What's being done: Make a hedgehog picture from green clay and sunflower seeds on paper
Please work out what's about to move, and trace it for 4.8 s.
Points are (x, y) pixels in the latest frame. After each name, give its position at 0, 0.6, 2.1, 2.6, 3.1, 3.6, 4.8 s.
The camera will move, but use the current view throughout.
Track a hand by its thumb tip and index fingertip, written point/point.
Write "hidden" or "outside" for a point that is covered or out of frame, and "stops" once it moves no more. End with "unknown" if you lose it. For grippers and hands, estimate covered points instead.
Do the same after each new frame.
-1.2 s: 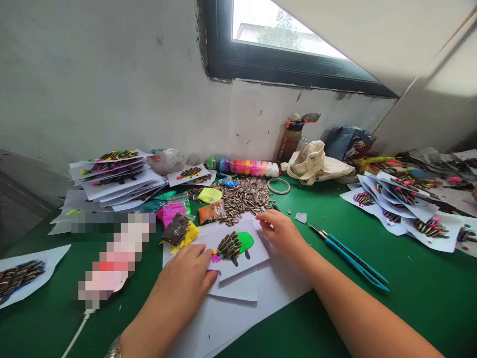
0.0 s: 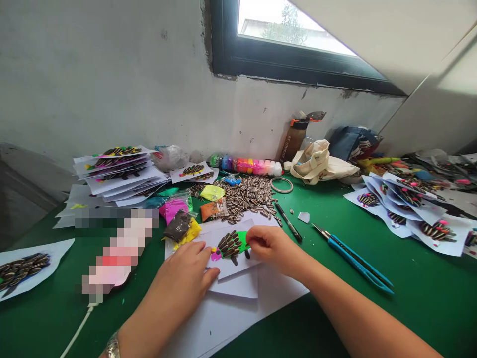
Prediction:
right hand: (255, 244)/(250, 250) (254, 247)/(244, 251) (253, 243)/(250, 246) (249, 245)/(248, 253) (260, 235)/(257, 242) (274, 226)/(273, 231) (245, 228)/(240, 231)

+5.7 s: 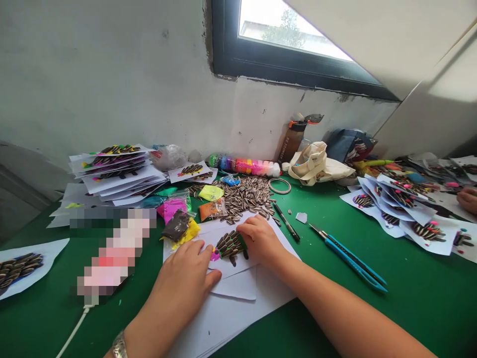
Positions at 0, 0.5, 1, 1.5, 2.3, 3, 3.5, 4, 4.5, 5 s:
striped sunflower seed: hidden hidden hidden hidden (251, 225) (239, 318) (241, 268) (243, 236) (239, 233) (237, 234)
right hand: (242, 230)/(235, 235) (244, 230)/(242, 236) (272, 212)/(266, 212) (267, 216)/(264, 219) (251, 223)/(247, 223) (244, 305)/(240, 311) (244, 288)/(235, 296) (250, 235)/(244, 239) (246, 233)/(242, 238) (242, 234)/(239, 239)

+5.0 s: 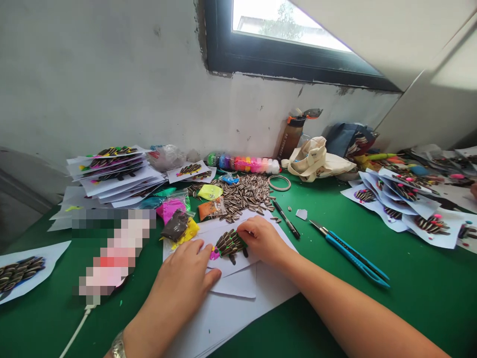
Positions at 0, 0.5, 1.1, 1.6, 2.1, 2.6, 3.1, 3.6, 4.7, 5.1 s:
right hand: (242, 232)/(238, 238) (245, 233)/(243, 239) (261, 213)/(256, 215) (264, 220)/(258, 223) (250, 235)/(241, 237) (248, 233)/(244, 237) (245, 238)/(241, 242) (251, 236)/(250, 245) (262, 215)/(259, 218) (261, 218)/(257, 220)

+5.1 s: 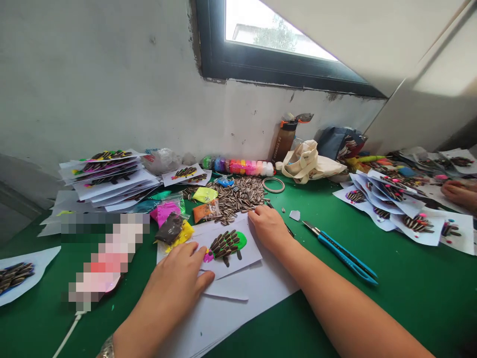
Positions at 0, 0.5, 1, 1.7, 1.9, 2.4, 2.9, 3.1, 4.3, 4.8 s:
striped sunflower seed: hidden (244, 232) (239, 241) (236, 243) (239, 244) hidden hidden hidden hidden hidden
striped sunflower seed: hidden hidden hidden hidden hidden hidden hidden (265, 222) (238, 243) (243, 244)
right hand: (255, 220)/(252, 222) (250, 232)/(247, 236) (251, 242)/(242, 246) (246, 244)/(238, 246) (249, 242)/(244, 247) (254, 231)/(248, 238) (273, 221)/(271, 226) (270, 219)/(269, 224) (248, 246)/(248, 254) (251, 245)/(250, 251)

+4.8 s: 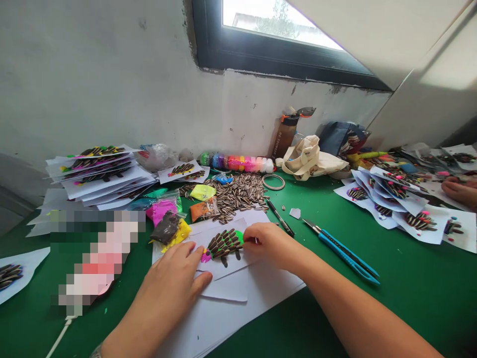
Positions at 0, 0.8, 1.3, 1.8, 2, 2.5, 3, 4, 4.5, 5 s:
striped sunflower seed: hidden hidden hidden hidden hidden hidden hidden hidden (253, 220) (239, 230)
right hand: (249, 245)/(249, 251) (245, 242)/(241, 249) (245, 243)/(237, 248) (244, 245)/(237, 253) (248, 240)/(241, 247) (242, 252)/(242, 263) (239, 256)/(240, 260) (280, 220)/(278, 228) (258, 220)/(253, 223) (247, 228)/(238, 229)

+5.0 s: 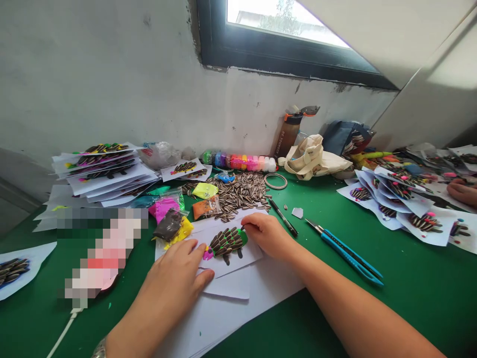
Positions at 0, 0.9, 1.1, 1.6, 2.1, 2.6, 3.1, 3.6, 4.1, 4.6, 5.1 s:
right hand: (249, 226)/(240, 228) (246, 227)/(239, 230) (245, 228)/(239, 233) (249, 229)/(243, 233) (258, 216)/(250, 217) (251, 205)/(248, 210) (248, 229)/(249, 234) (251, 230)/(246, 231) (248, 232)/(242, 237) (253, 231)/(247, 236) (262, 213)/(255, 213)

